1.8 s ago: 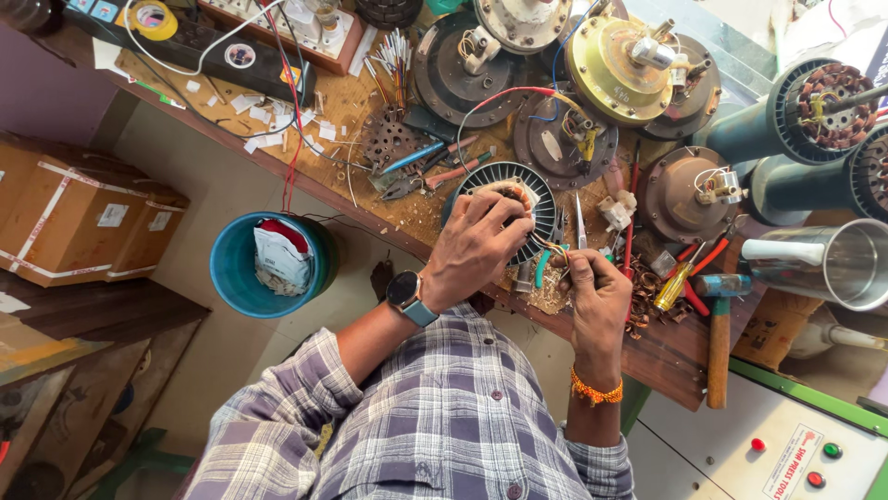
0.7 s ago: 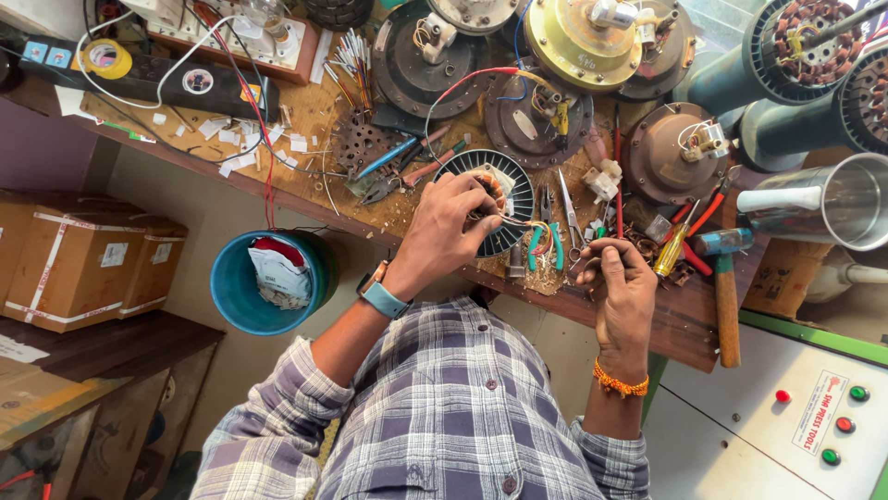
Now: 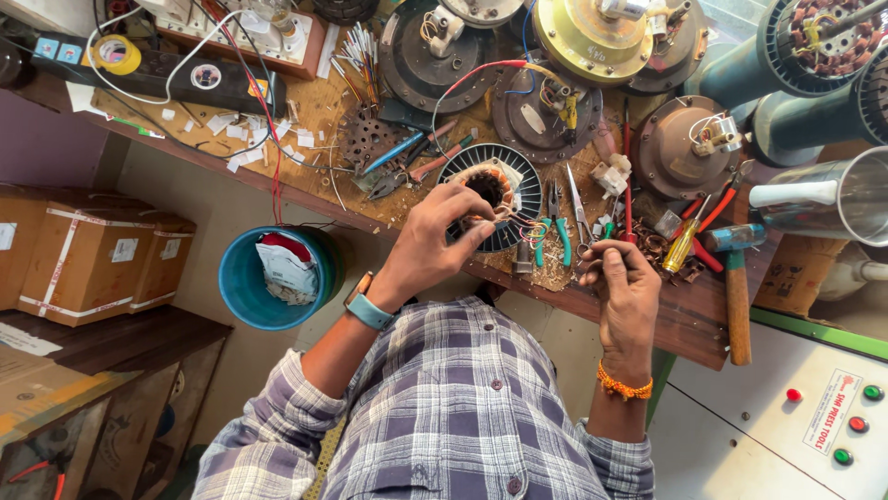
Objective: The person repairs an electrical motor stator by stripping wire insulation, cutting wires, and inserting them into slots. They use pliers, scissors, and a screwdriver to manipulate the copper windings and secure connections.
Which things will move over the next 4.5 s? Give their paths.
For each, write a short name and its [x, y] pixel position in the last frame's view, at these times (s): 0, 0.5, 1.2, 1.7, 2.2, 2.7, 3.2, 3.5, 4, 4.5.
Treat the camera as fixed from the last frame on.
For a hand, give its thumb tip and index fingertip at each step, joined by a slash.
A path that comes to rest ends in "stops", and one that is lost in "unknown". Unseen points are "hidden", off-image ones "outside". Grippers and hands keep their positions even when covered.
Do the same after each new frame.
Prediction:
white-sleeved lead wire: [526, 219] [532, 223] [550, 188] [560, 188] [562, 195] [558, 195] [558, 170] [556, 172] [555, 179] [550, 167]
left hand: [492, 229]/[487, 216] [500, 226]/[514, 207] [508, 200]/[505, 188] [511, 198]/[510, 186] [517, 209]/[514, 195] [519, 206]/[523, 189] [517, 205]/[522, 187] [510, 205]/[522, 186] [501, 203]/[518, 186] [504, 196]/[510, 183]
right hand: [610, 250]/[596, 247] [593, 254]/[578, 251] [596, 256]/[580, 253] [524, 194]/[522, 186] [524, 203]/[524, 189] [528, 199]/[521, 196] [530, 196]/[521, 192] [530, 201]/[522, 192] [519, 206]/[515, 196] [520, 203]/[512, 198]

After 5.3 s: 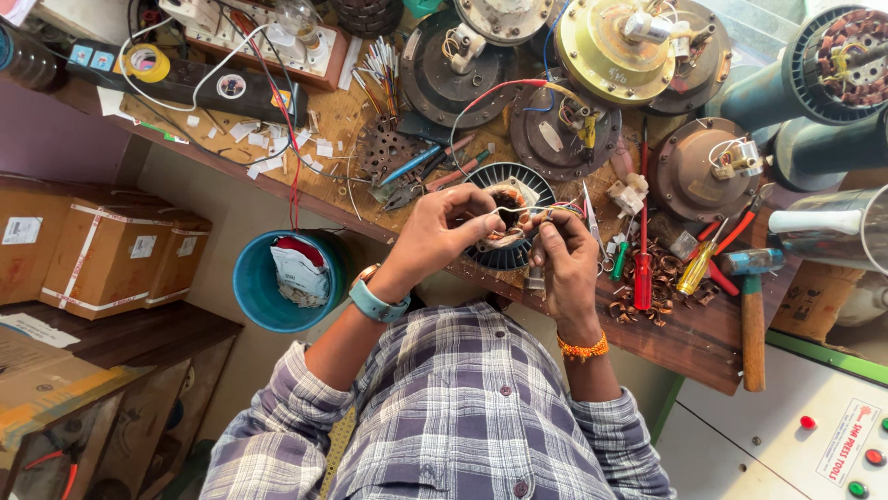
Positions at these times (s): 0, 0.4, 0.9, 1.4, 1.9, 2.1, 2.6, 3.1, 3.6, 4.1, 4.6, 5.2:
green-handled cutting pliers: hidden [544, 256] [544, 256] [544, 256] [544, 256] [544, 256] [544, 256] [544, 256] [544, 256] [544, 256] [544, 256] [565, 264]
white-sleeved lead wire: [522, 210] [510, 206] [523, 216] [459, 186] [421, 202] [420, 199] [430, 217] [452, 188] [559, 197] [556, 197] [557, 220] [564, 223]
left hand: [495, 220]/[498, 216] [495, 217]/[491, 211] [504, 207]/[490, 201] [447, 156]/[453, 167] [426, 213]/[443, 215] [449, 222]/[459, 214] [468, 230]/[472, 219] [482, 227]/[487, 216] [511, 240]/[516, 217] [511, 221]/[513, 211] [516, 230]/[519, 214] [520, 237]/[515, 225]
right hand: [546, 226]/[539, 219] [543, 227]/[538, 221] [533, 230]/[528, 229] [557, 231]/[556, 218] [560, 250]/[552, 244] [585, 257]/[577, 251] [603, 269]/[595, 263] [500, 236]/[496, 211] [532, 227]/[529, 219] [580, 253]/[575, 250] [555, 251]/[582, 223] [572, 264]/[584, 245]

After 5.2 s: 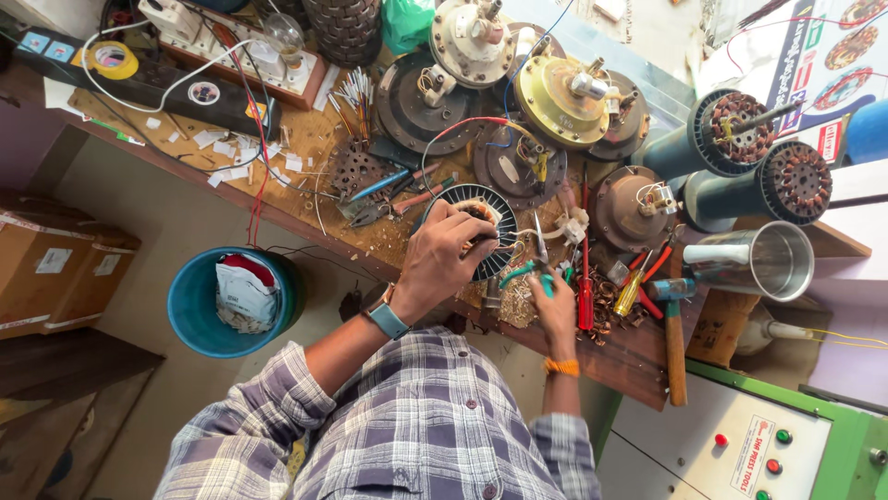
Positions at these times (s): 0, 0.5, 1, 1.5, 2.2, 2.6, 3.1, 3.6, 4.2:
green-handled cutting pliers: [536, 269] [517, 290] [511, 281] [499, 280] [501, 275] [493, 270] stops
left hand: [495, 244]/[491, 232] [509, 255]/[507, 247] [499, 262]/[504, 247] [496, 269]/[501, 242] [490, 259]/[490, 242] [487, 255]/[490, 241] [488, 255]/[491, 237] [490, 254]/[487, 244] [486, 257]/[487, 249]
right hand: [529, 280]/[539, 263] [511, 329]/[530, 274] [512, 323]/[530, 264] [497, 299]/[524, 255] [492, 286]/[496, 287] [498, 300]/[510, 257] [486, 289]/[490, 276] [492, 291]/[498, 266] [493, 292]/[502, 263]

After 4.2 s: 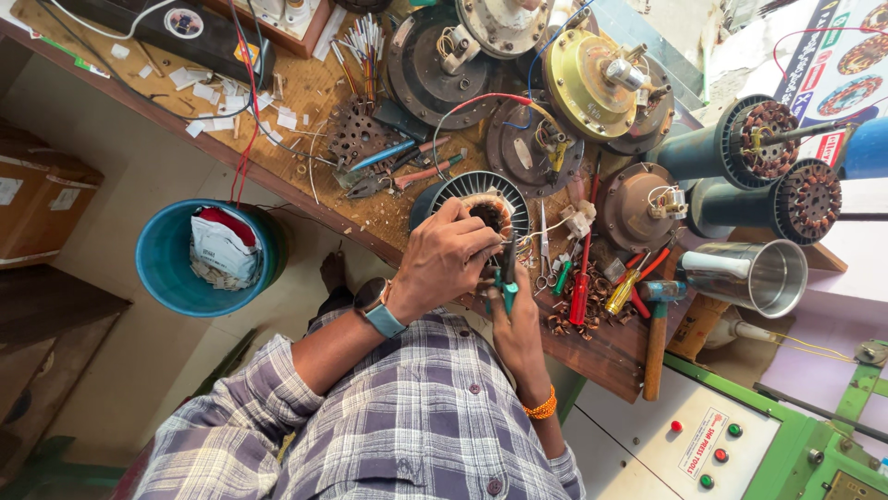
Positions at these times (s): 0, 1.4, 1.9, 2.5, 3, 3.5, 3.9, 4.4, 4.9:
green-handled cutting pliers: [506, 278] [506, 274] [504, 272] [504, 273] [504, 276] [503, 278] [507, 279] [506, 282] [526, 284]
white-sleeved lead wire: [544, 231] [537, 224] [540, 232] [541, 251] [543, 228] [541, 258] [539, 247] [544, 263] [553, 190]
left hand: [493, 253]/[495, 244] [497, 243]/[493, 234] [493, 247]/[498, 234] [499, 244]/[496, 235] [498, 249]/[502, 236] [500, 246]/[494, 241] [500, 251]/[493, 245] [504, 251]/[502, 241] [484, 211]/[494, 206]
right hand: [492, 286]/[504, 256] [486, 275]/[493, 261] [491, 282]/[504, 251] [485, 279]/[499, 255] [488, 285]/[501, 258] [483, 287]/[498, 258] [486, 283]/[500, 258] [489, 296]/[502, 262] [515, 292]/[533, 274]

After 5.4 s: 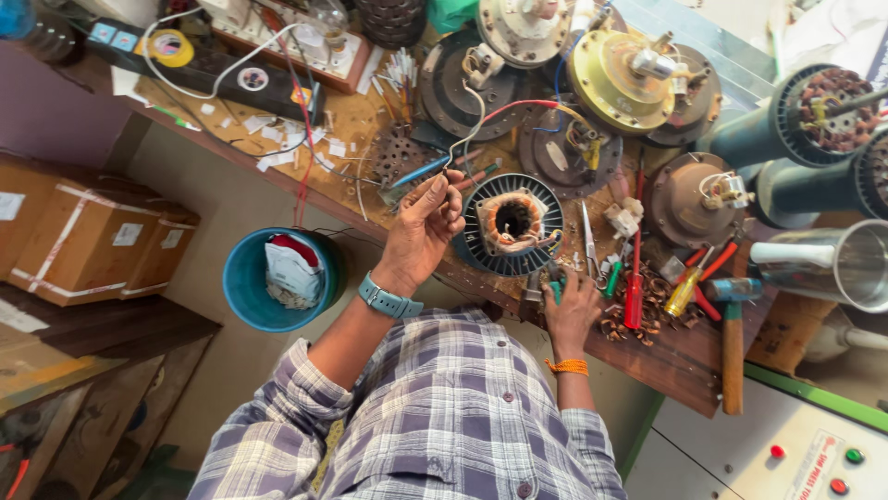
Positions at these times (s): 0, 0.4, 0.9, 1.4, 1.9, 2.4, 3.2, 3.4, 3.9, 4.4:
white-sleeved lead wire: [473, 125] [411, 147] [572, 311] [590, 311] [647, 300] [580, 302] [616, 284] hidden hidden hidden
left hand: [440, 180]/[458, 178] [415, 191]/[434, 190] [509, 305]/[511, 292] [525, 312]/[526, 297] [432, 227]/[419, 187] [521, 308]/[529, 292] [375, 217]/[332, 187] [402, 223]/[350, 179] [428, 245]/[428, 235] [488, 226]/[483, 221]
right hand: [546, 287]/[567, 271] [616, 275]/[612, 264] [534, 297]/[531, 279] [573, 292]/[563, 297] [637, 295]/[617, 291] [555, 298]/[542, 293] [588, 286]/[582, 288] [541, 297]/[545, 299] [578, 262]/[599, 236] [600, 250]/[606, 243]

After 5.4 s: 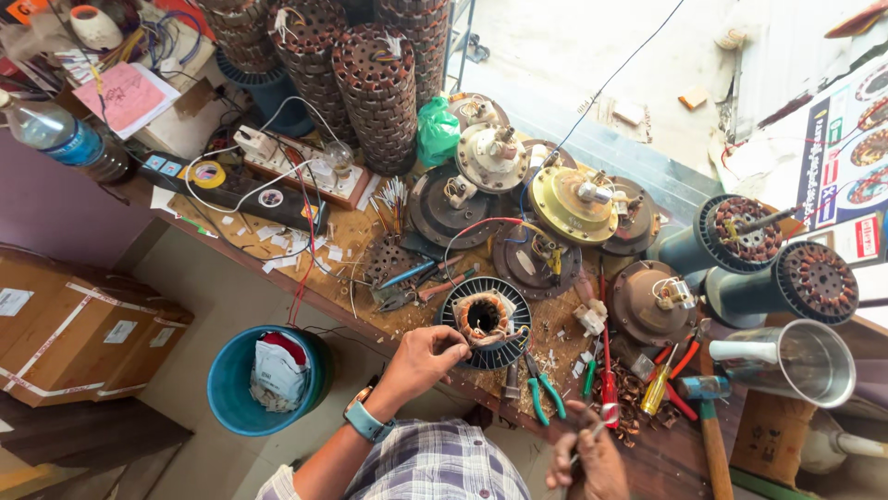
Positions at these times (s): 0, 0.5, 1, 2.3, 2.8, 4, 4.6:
steel scissors: [590, 437] [506, 388] [501, 358] [489, 374] [490, 364] [489, 376] [513, 394]
left hand: [464, 348]/[465, 351] [469, 361]/[471, 362] [469, 342]/[471, 338] [459, 358]/[465, 356] [467, 336]/[476, 345] [459, 345]/[472, 350] [475, 338]/[483, 329]
right hand: [586, 431]/[565, 408] [499, 399]/[503, 384] [482, 372]/[489, 365] [481, 385]/[487, 372] [483, 371]/[493, 361] [475, 376]/[480, 360] [502, 373]/[506, 364]

